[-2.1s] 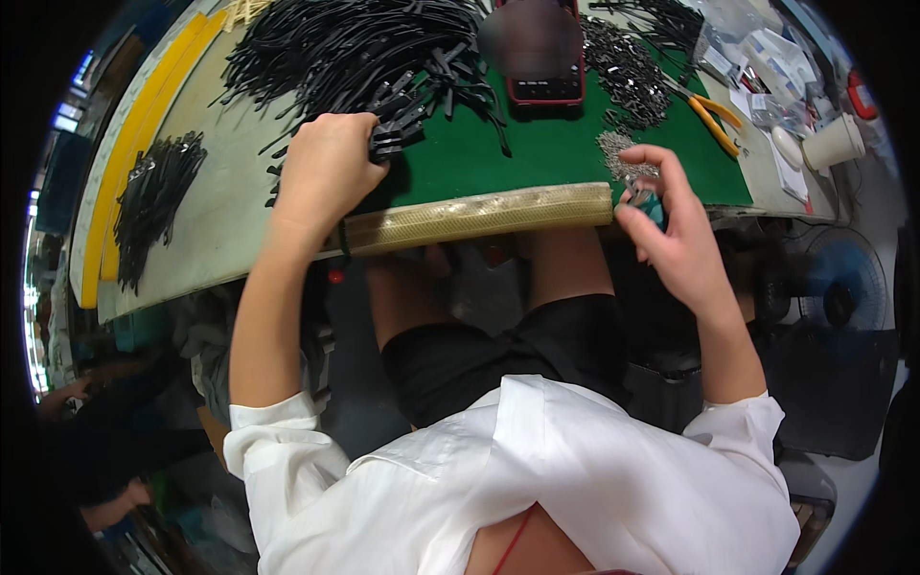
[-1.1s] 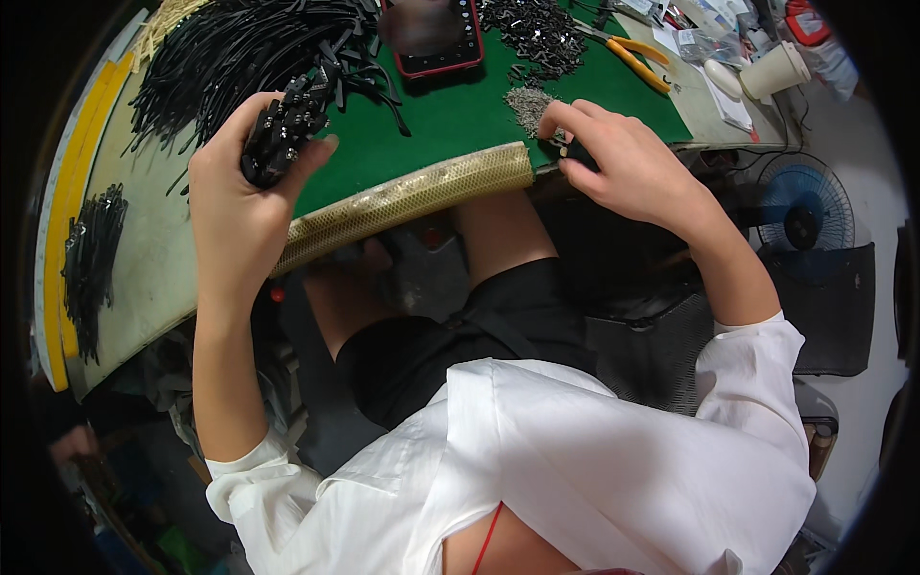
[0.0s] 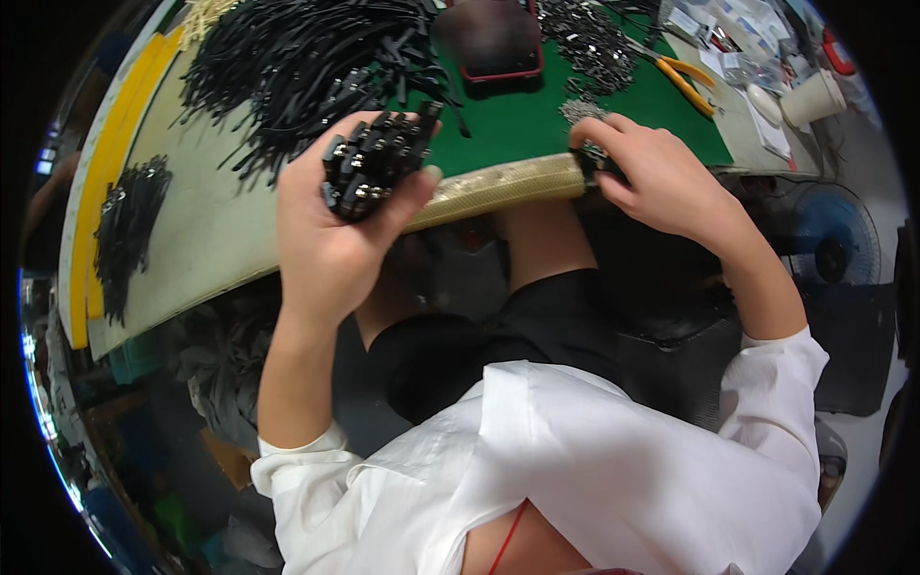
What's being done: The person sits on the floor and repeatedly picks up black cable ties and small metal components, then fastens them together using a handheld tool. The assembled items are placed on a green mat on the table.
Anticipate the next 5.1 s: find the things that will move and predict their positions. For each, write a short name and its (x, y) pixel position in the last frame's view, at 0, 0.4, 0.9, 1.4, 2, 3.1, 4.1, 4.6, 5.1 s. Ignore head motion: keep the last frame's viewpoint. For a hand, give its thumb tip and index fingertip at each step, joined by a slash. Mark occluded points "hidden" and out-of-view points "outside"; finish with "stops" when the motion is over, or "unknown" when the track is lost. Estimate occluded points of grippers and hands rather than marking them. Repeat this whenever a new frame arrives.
teal-handled screwdriver: (601, 161) (538, 195) (515, 231) (535, 209) (643, 150) (616, 165) (590, 150) (536, 221) (502, 185)
thick bundle of black plastic arms: (374, 161) (411, 206) (426, 229) (335, 108) (349, 108) (349, 135) (359, 146) (425, 224) (436, 197)
left hand: (436, 174)/(420, 135) (439, 177)/(425, 134) (422, 200)/(429, 139) (327, 122)/(327, 86) (334, 141)/(325, 127) (395, 151)/(385, 109) (419, 159)/(405, 134) (435, 182)/(432, 131) (429, 187)/(423, 138)
right hand: (605, 172)/(584, 144) (513, 206)/(470, 151) (501, 181)/(475, 166) (501, 223)/(508, 159) (615, 152)/(618, 111) (610, 173)/(597, 144) (575, 159)/(556, 131) (517, 185)/(462, 148) (469, 202)/(488, 126)

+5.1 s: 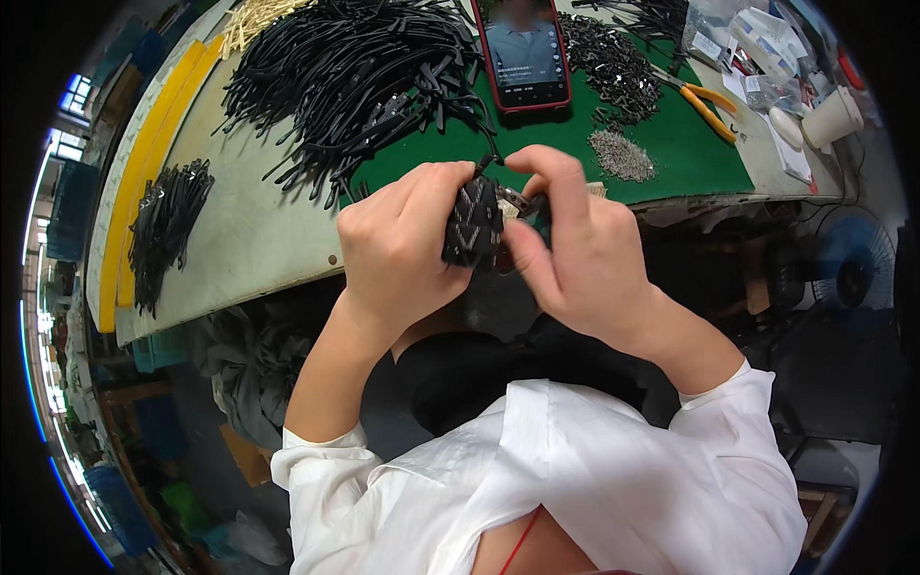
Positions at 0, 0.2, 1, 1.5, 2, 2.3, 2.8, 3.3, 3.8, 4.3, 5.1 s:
teal-handled screwdriver: (533, 213) (556, 229) (667, 187) (641, 200) (635, 194) (626, 193) (580, 235) (558, 218) (591, 223) (659, 175) (636, 188)
thick bundle of black plastic arms: (473, 221) (376, 136) (361, 101) (432, 147) (429, 161) (417, 165) (471, 243) (480, 238) (382, 119) (396, 117) (398, 134)
left hand: (466, 211)/(463, 167) (389, 149)/(379, 120) (354, 108)/(347, 84) (459, 161)/(441, 141) (476, 186)/(467, 124) (479, 190)/(465, 137) (484, 213)/(486, 157) (471, 214)/(479, 163) (388, 134)/(374, 109) (393, 139)/(386, 121) (446, 139)/(448, 124)
right hand: (503, 228)/(522, 159) (524, 244)/(544, 172) (643, 191)/(648, 151) (638, 208)/(625, 180) (635, 203)/(617, 175) (629, 202)/(611, 176) (572, 233)/(515, 174) (532, 212)/(534, 167) (563, 234)/(570, 174) (638, 183)/(639, 148) (630, 196)/(619, 172)

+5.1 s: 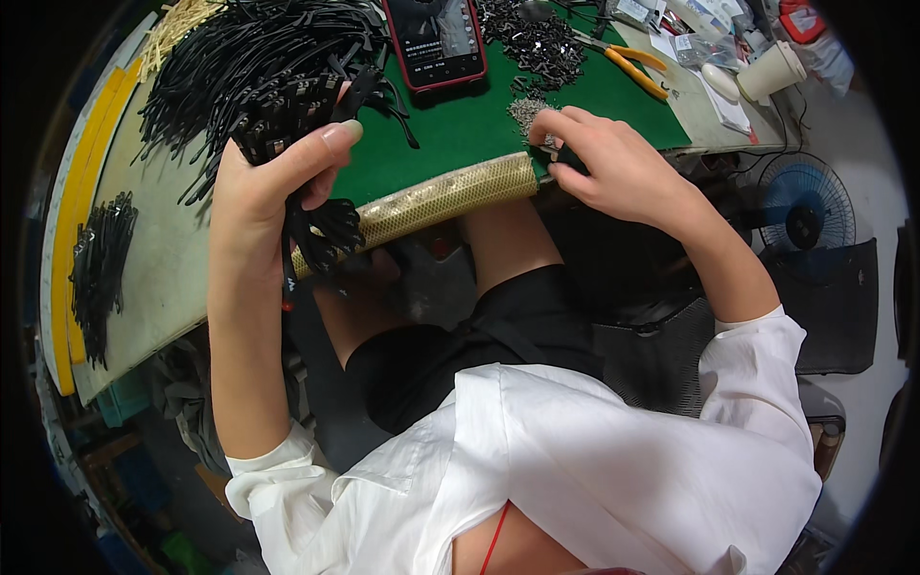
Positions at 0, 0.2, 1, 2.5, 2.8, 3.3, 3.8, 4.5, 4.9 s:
teal-handled screwdriver: (565, 154) (557, 150) (539, 148) (419, 166) (489, 210) (505, 201) (523, 196) (538, 207) (535, 207)
thick bundle of black plastic arms: (292, 129) (282, 128) (290, 139) (333, 175) (139, 225) (101, 249) (117, 248) stops
left hand: (348, 128)/(352, 112) (328, 120)/(334, 116) (336, 149)/(339, 142) (339, 178)/(331, 126) (158, 215)/(133, 208) (146, 201)/(105, 208) (162, 154)/(146, 142) (292, 53)/(272, 21) (274, 66)/(275, 38)
right hand: (559, 163)/(545, 140) (553, 162)/(536, 139) (543, 158)/(518, 136) (403, 186)/(417, 116) (457, 227)/(448, 160) (483, 217)/(468, 168) (497, 212)/(486, 167) (514, 226)/(504, 185) (510, 225)/(501, 186)

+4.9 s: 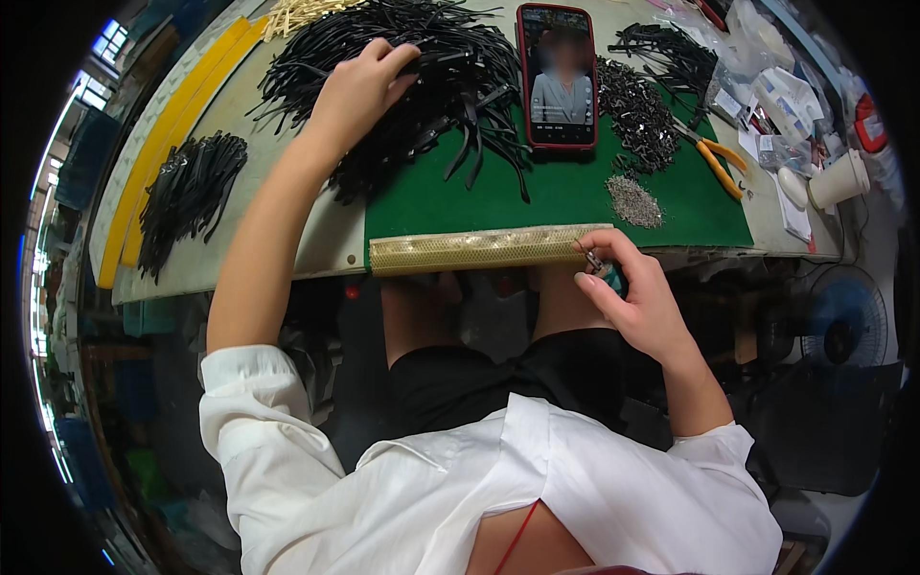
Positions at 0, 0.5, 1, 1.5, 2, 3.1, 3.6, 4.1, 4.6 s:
teal-handled screwdriver: (607, 273) (598, 274) (638, 254) (631, 237) (659, 240) (640, 229) (597, 252) (579, 267) (558, 255)
small bunch of black plastic arms: hidden hidden hidden (482, 125) (502, 227) (493, 213) (525, 212) (518, 216) (518, 216)
left hand: (409, 79)/(415, 54) (430, 163)/(426, 121) (455, 91)/(451, 77) (472, 123)/(485, 110) (507, 253)/(515, 217) (503, 229)/(506, 206) (523, 228)/(524, 205) (515, 229)/(522, 207) (508, 232)/(519, 211)
right hand: (582, 283)/(582, 247) (573, 283)/(576, 246) (614, 260)/(615, 228) (628, 241)/(614, 202) (651, 245)/(647, 215) (635, 232)/(623, 206) (581, 258)/(561, 222) (567, 247)/(542, 218) (550, 238)/(554, 217)

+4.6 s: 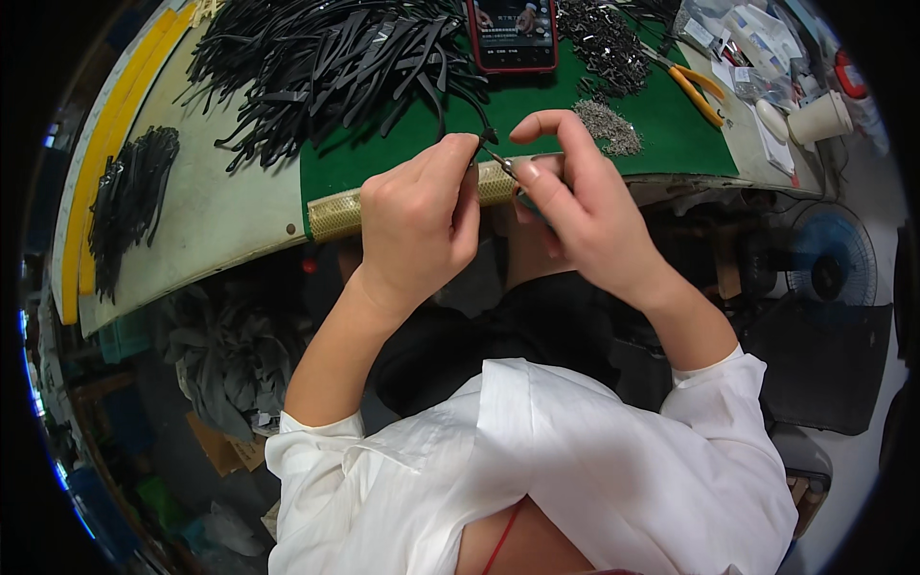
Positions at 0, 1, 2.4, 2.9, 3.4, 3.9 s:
teal-handled screwdriver: (529, 190) (635, 158) (621, 156) (617, 158) (609, 154) (566, 193)
small bunch of black plastic arms: (476, 149) hidden (443, 119) (442, 125) (443, 138) (472, 169)
left hand: (466, 170)/(477, 143) (381, 20)/(366, 12) (447, 146)/(452, 98) (436, 154)/(449, 107) (441, 157)/(450, 121) (447, 175)/(471, 123)
right hand: (517, 171)/(518, 147) (613, 163)/(618, 123) (614, 160)/(604, 136) (609, 160)/(599, 136) (607, 159)/(593, 131) (542, 177)/(506, 136)

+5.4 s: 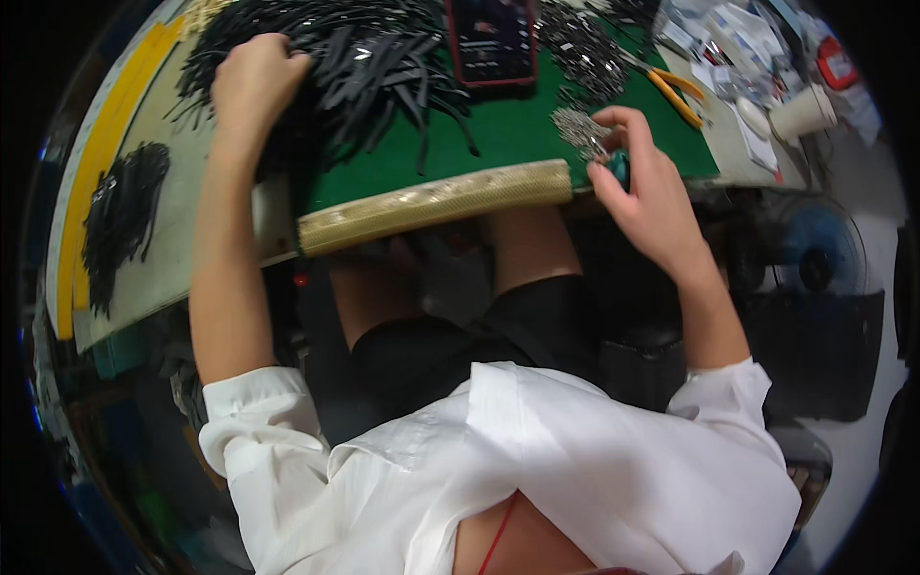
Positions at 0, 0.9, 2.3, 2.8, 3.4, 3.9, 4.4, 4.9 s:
teal-handled screwdriver: (615, 167) (617, 178) (601, 166) (536, 214) (505, 194) (579, 199) (633, 173) (624, 170)
small bunch of black plastic arms: hidden (369, 120) (412, 173) (457, 206) (460, 198) (362, 137) (259, 83) (351, 114)
left hand: (297, 53)/(280, 54) (386, 120)/(385, 84) (414, 179)/(427, 135) (440, 189)/(455, 139) (431, 189)/(437, 155) (313, 62)/(290, 60) (308, 55)/(311, 50) (378, 118)/(374, 82)
right hand: (591, 171)/(595, 125) (612, 184)/(599, 159) (596, 168)/(579, 142) (525, 179)/(478, 156) (482, 198)/(498, 137) (545, 203)/(558, 147) (621, 178)/(617, 147) (615, 180)/(603, 153)

